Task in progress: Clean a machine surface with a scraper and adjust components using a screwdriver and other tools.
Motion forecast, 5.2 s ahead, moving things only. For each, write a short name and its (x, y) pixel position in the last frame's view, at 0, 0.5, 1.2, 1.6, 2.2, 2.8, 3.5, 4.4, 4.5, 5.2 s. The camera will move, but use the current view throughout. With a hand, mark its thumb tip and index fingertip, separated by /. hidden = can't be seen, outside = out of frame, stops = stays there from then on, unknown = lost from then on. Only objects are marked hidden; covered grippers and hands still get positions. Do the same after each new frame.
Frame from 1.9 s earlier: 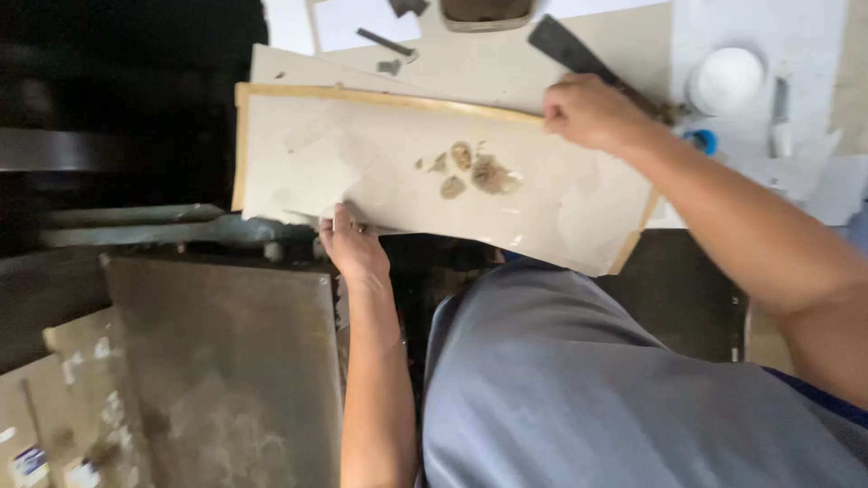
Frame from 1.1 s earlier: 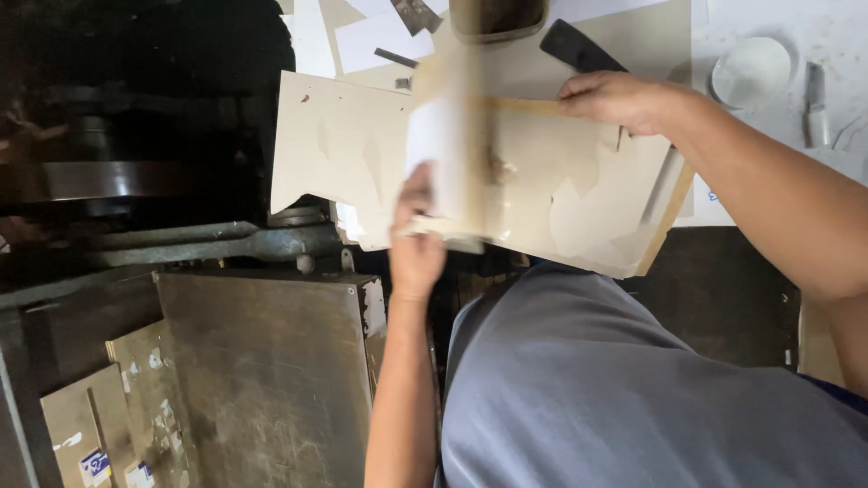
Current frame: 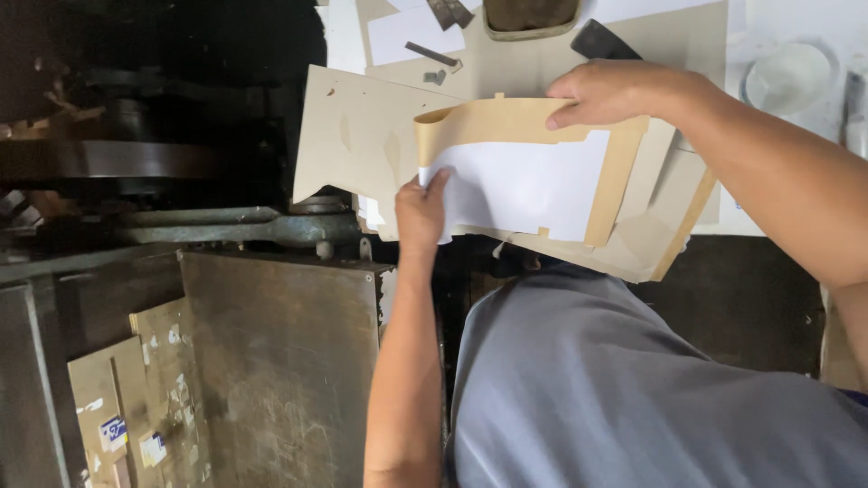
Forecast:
stained paper sheet with tan border: (536, 174) (520, 153) (544, 170) (533, 160) (485, 130) (440, 174) (421, 179) (403, 218) (391, 236) (351, 243)
left hand: (447, 172)/(446, 176) (521, 183)/(492, 143) (502, 188)/(493, 166) (477, 167)/(471, 166) (487, 184)/(443, 148) (421, 199)/(431, 195) (390, 233)/(393, 191) (381, 240)/(368, 233) (359, 244)/(337, 243) (321, 249)/(300, 252)
right hand: (549, 125)/(549, 108) (531, 86)/(518, 90) (539, 136)/(523, 117) (598, 80)/(555, 101) (484, 164)/(481, 143) (452, 177)/(443, 149) (435, 181)/(423, 165) (412, 201)/(405, 191) (398, 219)/(397, 208) (362, 193)/(343, 221)

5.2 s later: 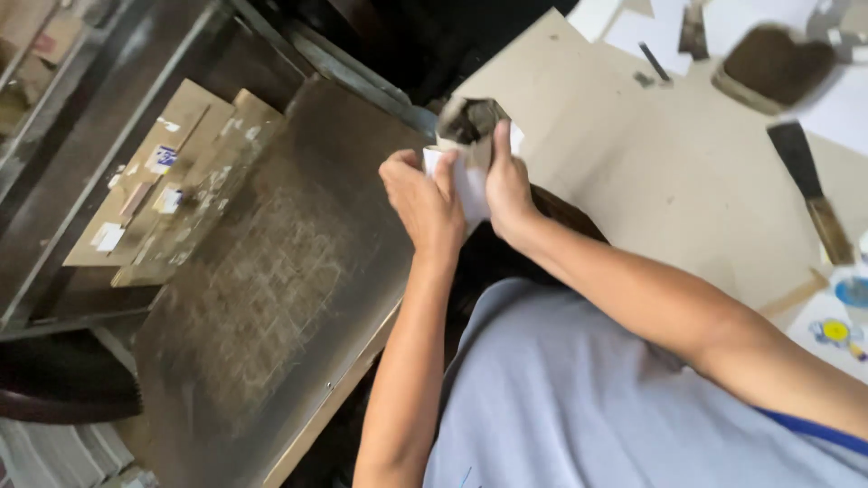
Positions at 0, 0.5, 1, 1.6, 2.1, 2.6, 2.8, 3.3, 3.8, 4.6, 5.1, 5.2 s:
stained paper sheet with tan border: (468, 176) (440, 186) (428, 222) (434, 89) (484, 12) hidden hidden hidden hidden hidden hidden hidden
long beige cardboard sheet with torn corner: (644, 197) (644, 197) (644, 197) (644, 197) (644, 197) (644, 197) (644, 197) (644, 197) (644, 197) (643, 127) (691, 58) (694, 65)
left hand: (452, 162)/(424, 157) (448, 186)/(440, 179) (434, 218)/(435, 205) (393, 199)/(366, 182) (343, 393)/(306, 403) (335, 372)/(297, 381) (303, 268)/(262, 266) (279, 182)/(353, 144) (416, 243)/(418, 232) (474, 206)/(477, 197) (492, 201)/(495, 191) (484, 206)/(486, 196)
right hand: (502, 137)/(461, 157) (469, 177)/(459, 194) (439, 245)/(437, 214) (444, 115)/(462, 62) (485, 16)/(494, 1) unknown

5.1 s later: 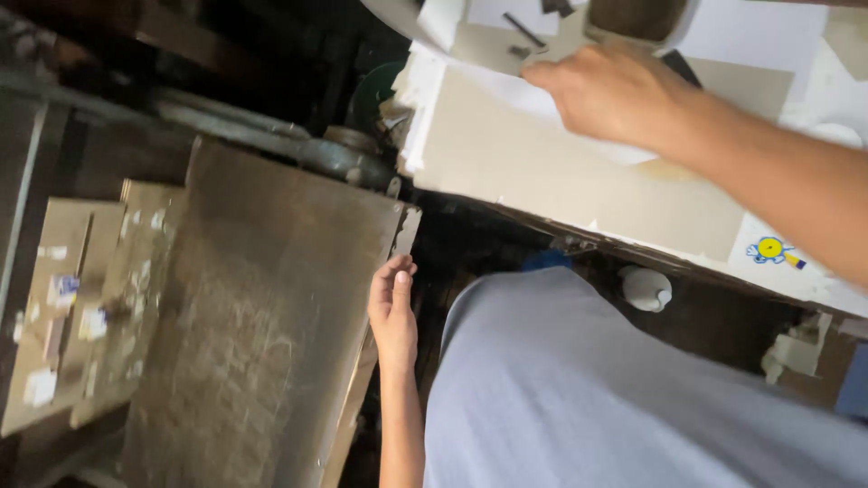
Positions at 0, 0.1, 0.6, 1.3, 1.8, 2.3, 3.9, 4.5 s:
long beige cardboard sheet with torn corner: (529, 75) (535, 78) (499, 114) (534, 127) (520, 108) (532, 67) stops
small blue lid: (763, 187) (763, 187) (763, 187) (763, 187) (763, 187) (779, 36) hidden hidden
yellow and white paper scrap: (739, 141) (739, 141) (739, 141) (739, 141) (739, 141) (739, 141) (739, 141) outside
left hand: (402, 275)/(403, 259) (397, 281)/(397, 265) (396, 279)/(396, 264) (460, 176)/(449, 156) (495, 168)/(487, 134) (495, 160)/(487, 127) (496, 167)/(494, 131) (494, 161)/(494, 125)
right hand: (566, 83)/(534, 74) (563, 84)/(529, 71) (563, 175)/(534, 139) (607, 202)/(590, 166) (588, 182)/(584, 149) (746, 44)/(794, 17) outside outside

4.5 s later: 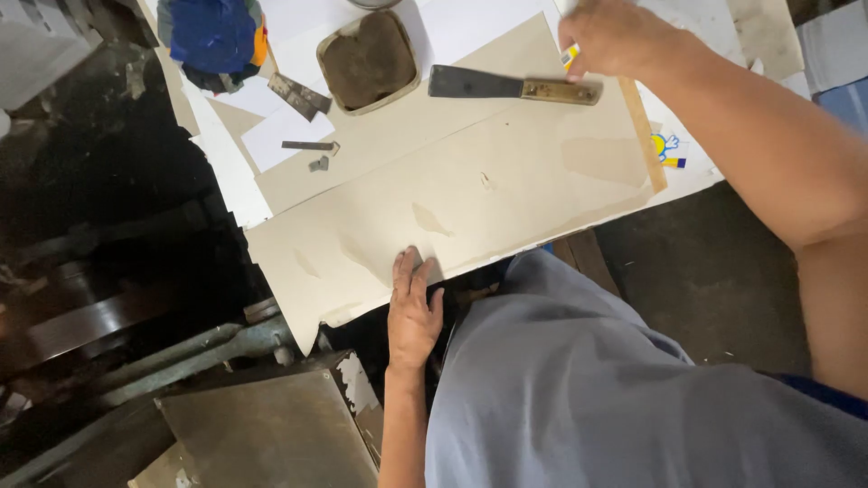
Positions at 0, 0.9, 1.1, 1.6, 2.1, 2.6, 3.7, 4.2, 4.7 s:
yellow and white paper scrap: (571, 57) (559, 47) (568, 45) (568, 47) (590, 31) (585, 30) (704, 51) (717, 126) (752, 115)
right hand: (574, 83)/(567, 47) (566, 63)/(555, 34) (576, 65)/(570, 31) (580, 60)/(577, 35) (580, 60)/(598, 33) (580, 61)/(585, 28) (664, 89)/(678, 55) (671, 149)/(688, 120) (711, 137)/(729, 111)

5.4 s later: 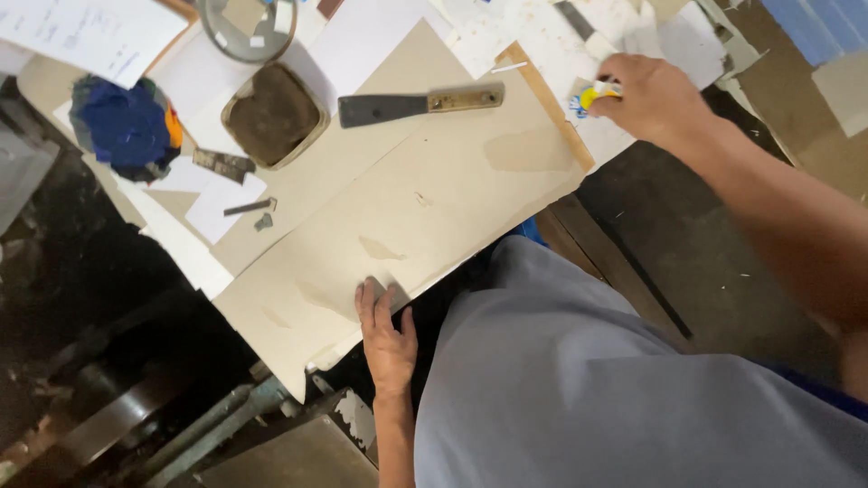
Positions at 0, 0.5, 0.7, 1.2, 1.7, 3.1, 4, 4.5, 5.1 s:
yellow and white paper scrap: (609, 91) (607, 100) (609, 64) hidden hidden (591, 21) (629, 52) (573, 42) (581, 116)
left hand: (407, 308)/(391, 287) (401, 309)/(383, 289) (402, 311)/(384, 290) (410, 317)/(393, 293) (408, 309)/(392, 286) (409, 307)/(393, 280) (391, 358)/(367, 330) (403, 369)/(381, 345) (382, 405)/(360, 386)
right hand: (594, 108)/(607, 77) (596, 118)/(610, 88) (588, 88)/(599, 60) unknown

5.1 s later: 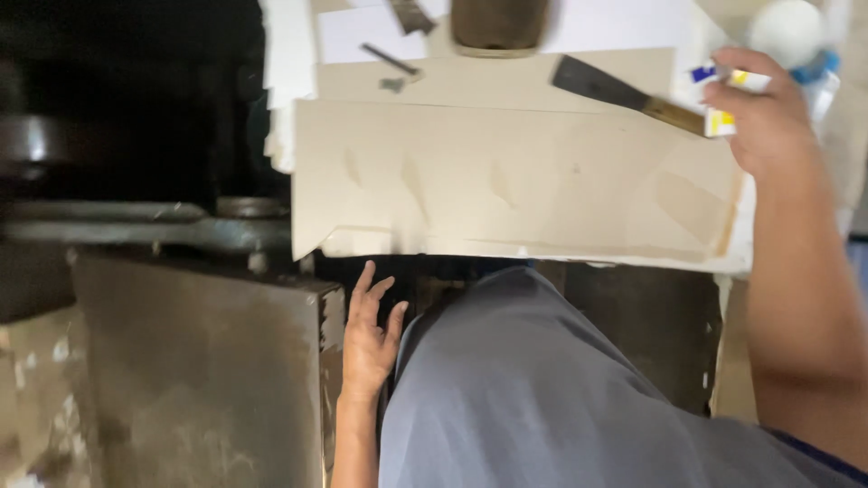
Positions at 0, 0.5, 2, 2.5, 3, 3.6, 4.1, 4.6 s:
yellow and white paper scrap: (727, 111) (528, 169) hidden hidden hidden hidden hidden hidden
left hand: (402, 304)/(388, 278) (309, 364)/(297, 346) (306, 341)/(263, 334) (284, 361)/(245, 357) (300, 358)/(261, 353) (302, 357)/(261, 351) (285, 358)/(243, 359) (293, 351)/(248, 348)
right hand: (705, 91)/(717, 65) (521, 138)/(510, 146) unknown

